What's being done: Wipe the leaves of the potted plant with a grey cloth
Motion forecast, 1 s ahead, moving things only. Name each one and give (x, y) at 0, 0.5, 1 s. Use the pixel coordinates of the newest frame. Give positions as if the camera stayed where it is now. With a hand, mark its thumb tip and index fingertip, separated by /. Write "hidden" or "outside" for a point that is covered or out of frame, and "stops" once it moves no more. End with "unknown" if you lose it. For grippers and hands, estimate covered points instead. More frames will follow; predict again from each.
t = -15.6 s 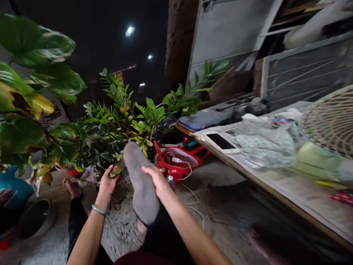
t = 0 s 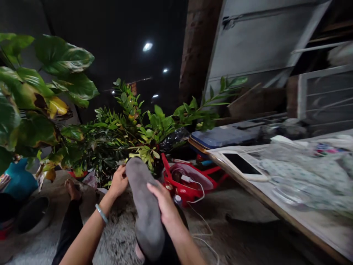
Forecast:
grey cloth: (146, 206) (152, 194) (154, 179)
right hand: (149, 183)/(147, 180) (156, 176)/(154, 174) (160, 167)/(159, 168)

